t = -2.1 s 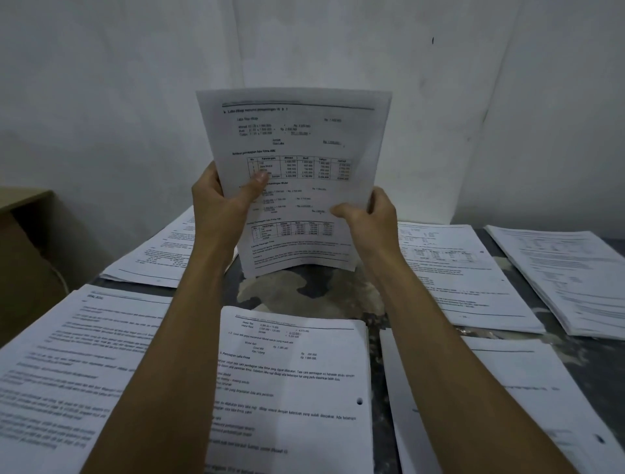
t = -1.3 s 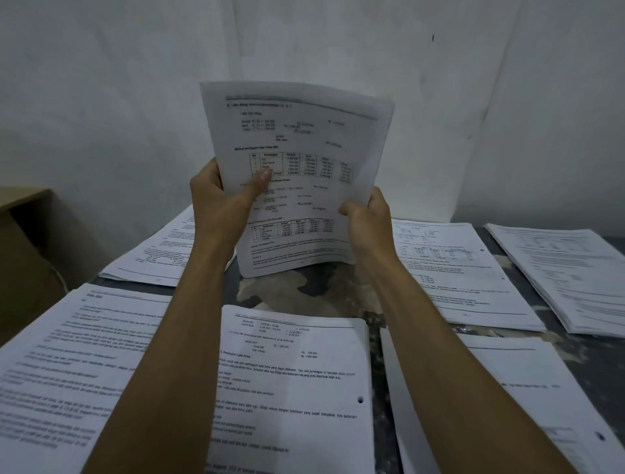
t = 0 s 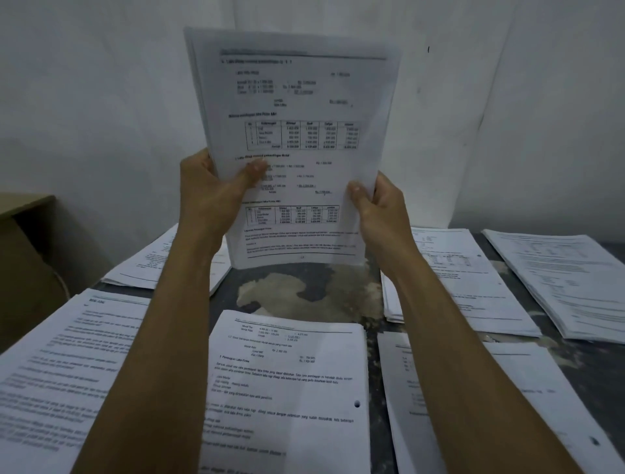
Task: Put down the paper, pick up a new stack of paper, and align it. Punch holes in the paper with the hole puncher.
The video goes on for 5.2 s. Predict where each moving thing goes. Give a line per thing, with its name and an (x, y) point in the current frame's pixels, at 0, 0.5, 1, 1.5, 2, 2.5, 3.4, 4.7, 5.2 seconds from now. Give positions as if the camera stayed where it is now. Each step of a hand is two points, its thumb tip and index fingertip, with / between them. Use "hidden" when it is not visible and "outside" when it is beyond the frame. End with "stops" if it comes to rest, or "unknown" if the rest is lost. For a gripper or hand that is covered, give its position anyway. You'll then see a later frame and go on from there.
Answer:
paper stack with printed tables: (295, 156) (305, 130) (392, 94) (447, 87) outside outside outside outside outside
left hand: (267, 160)/(254, 146) (273, 127)/(260, 117) (358, 88)/(345, 76) (411, 75)/(394, 63) outside/(596, 91) outside outside outside outside
right hand: (354, 179)/(347, 174) (369, 148)/(358, 142) (474, 105)/(457, 106) (532, 107)/(514, 101) outside outside outside outside outside

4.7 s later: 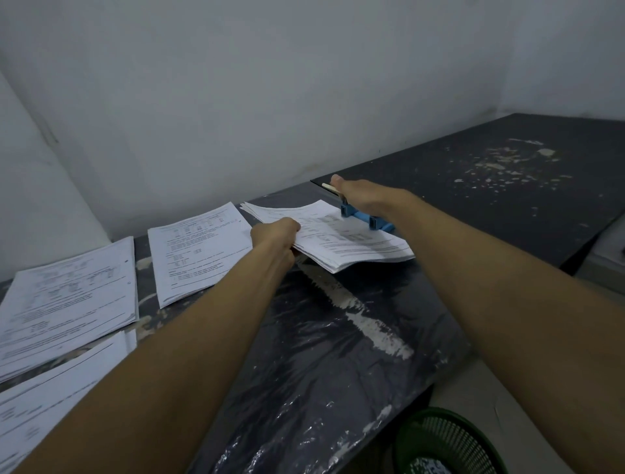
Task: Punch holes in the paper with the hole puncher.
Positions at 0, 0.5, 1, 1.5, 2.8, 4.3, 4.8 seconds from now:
paper stack with printed tables: (328, 235) (332, 247) (329, 245) (331, 246) (322, 251) (269, 250) (122, 249)
left hand: (300, 227)/(278, 226) (301, 245)/(291, 243) (297, 245)/(290, 244) (296, 247)/(290, 243) (295, 245)/(287, 241) (237, 240)/(230, 231) (60, 240)/(58, 227)
right hand: (334, 176)/(343, 200) (336, 184)/(339, 200) (335, 185)/(335, 195) (332, 185)/(340, 197) (330, 224)/(327, 202) (335, 187)/(335, 193) (190, 208)/(192, 226)

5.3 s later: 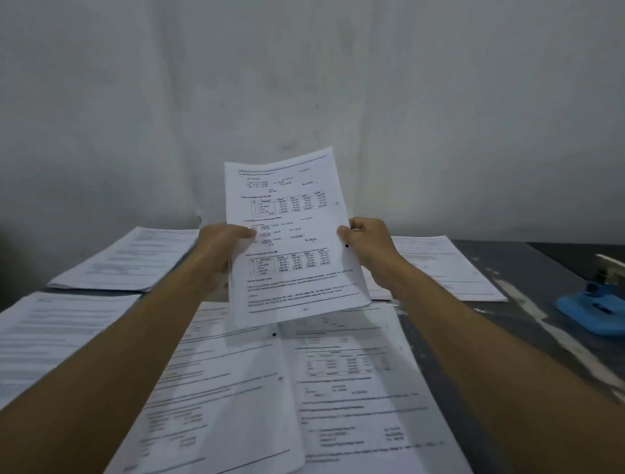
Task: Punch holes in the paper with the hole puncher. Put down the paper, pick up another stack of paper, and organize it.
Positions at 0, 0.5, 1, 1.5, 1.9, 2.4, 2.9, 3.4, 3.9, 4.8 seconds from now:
paper stack with printed tables: (292, 237) (227, 233) (237, 252) (233, 260) (229, 265) stops
paper stack with dense text: (49, 337) (49, 337) (49, 337) (49, 337) (49, 337) (49, 337) (49, 337) (49, 337) outside outside
left hand: (254, 233)/(251, 231) (183, 236)/(172, 214) (199, 257)/(205, 247) (198, 264)/(199, 253) (167, 293)/(173, 287) (143, 345)/(132, 345) (145, 333)/(138, 325) (106, 299)/(98, 314) (11, 353)/outside (10, 352)/outside
right hand: (340, 230)/(339, 242) (271, 236)/(268, 237) (270, 257)/(272, 248) (265, 271)/(265, 269) (277, 305)/(280, 308) (255, 347)/(262, 335) (264, 350)/(259, 338) (147, 348)/(163, 316) (77, 334)/(93, 323) (65, 347)/(77, 336)

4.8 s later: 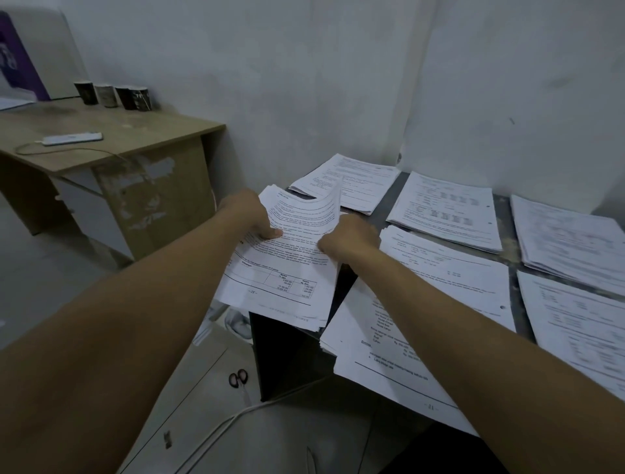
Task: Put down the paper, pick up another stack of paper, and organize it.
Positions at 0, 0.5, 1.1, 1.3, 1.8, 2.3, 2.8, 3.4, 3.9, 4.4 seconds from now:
paper stack with dense text: (286, 254) (285, 226) (353, 138) (413, 126) (615, 152) outside outside outside (621, 242) (614, 247)
left hand: (285, 232)/(251, 213) (276, 214)/(258, 200) (346, 115)/(323, 101) (410, 119)/(392, 105) outside outside outside outside outside outside
right hand: (327, 242)/(330, 236) (316, 227)/(326, 221) (420, 141)/(422, 122) (531, 135)/(526, 111) outside outside outside outside outside outside

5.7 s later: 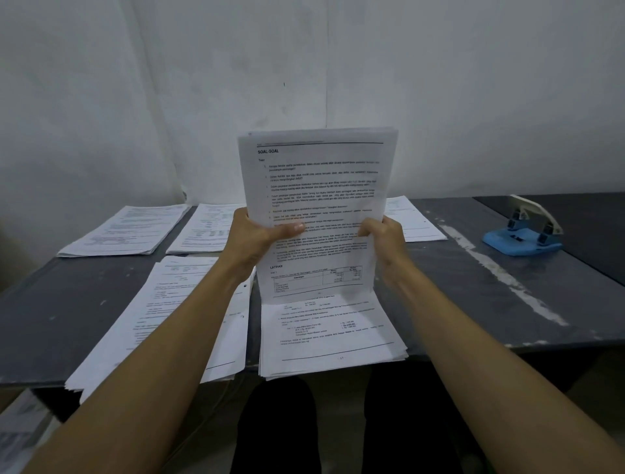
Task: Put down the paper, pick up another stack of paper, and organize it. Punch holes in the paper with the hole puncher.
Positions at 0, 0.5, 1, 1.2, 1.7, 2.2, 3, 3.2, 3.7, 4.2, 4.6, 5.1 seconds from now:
paper stack with dense text: (317, 217) (332, 184) (398, 182) (420, 187) (463, 217) (484, 244) (499, 246) (499, 247) (500, 246) (498, 247) (496, 247) (491, 249)
blue hole puncher: (523, 231) (523, 231) (523, 231) (523, 231) (523, 231) (536, 229) (535, 226) (536, 226) (535, 227) (534, 232) (530, 231) (536, 229)
left hand: (305, 226)/(295, 204) (321, 192)/(307, 176) (379, 183)/(377, 172) (405, 185)/(399, 175) (443, 212)/(438, 202) (468, 237)/(455, 233) (484, 238)/(470, 234) (484, 240)/(472, 235) (482, 240)/(476, 232) stops
right hand: (358, 233)/(350, 226) (371, 202)/(371, 194) (437, 196)/(429, 190) (460, 198)/(451, 193) (524, 169)/(525, 166) (519, 192)/(519, 208) (515, 195)/(518, 206) (516, 196)/(515, 209) (509, 201)/(511, 211) (508, 208)/(499, 216) (505, 207)/(498, 212) (496, 225)/(497, 212)

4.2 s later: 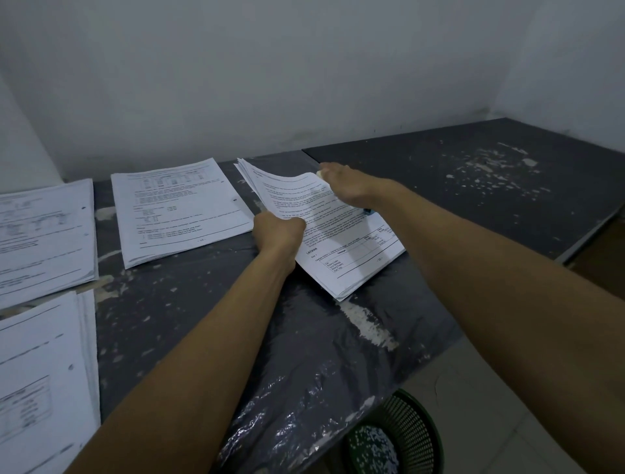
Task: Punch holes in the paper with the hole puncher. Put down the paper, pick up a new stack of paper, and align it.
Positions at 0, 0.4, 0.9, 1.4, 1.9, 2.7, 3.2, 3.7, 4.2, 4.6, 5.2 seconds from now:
paper stack with dense text: (322, 228) (321, 227) (314, 232) (321, 227) (302, 223) (180, 187) outside outside hidden hidden outside
left hand: (301, 225)/(293, 214) (301, 226)/(293, 212) (301, 224)/(295, 209) (303, 224)/(294, 214) (289, 218)/(282, 205) (118, 193)/(95, 167) outside unknown
right hand: (327, 173)/(320, 183) (324, 171)/(319, 176) (318, 196)/(319, 175) (324, 152)/(325, 164) (320, 156)/(327, 170) (232, 151)/(226, 158) outside outside unknown

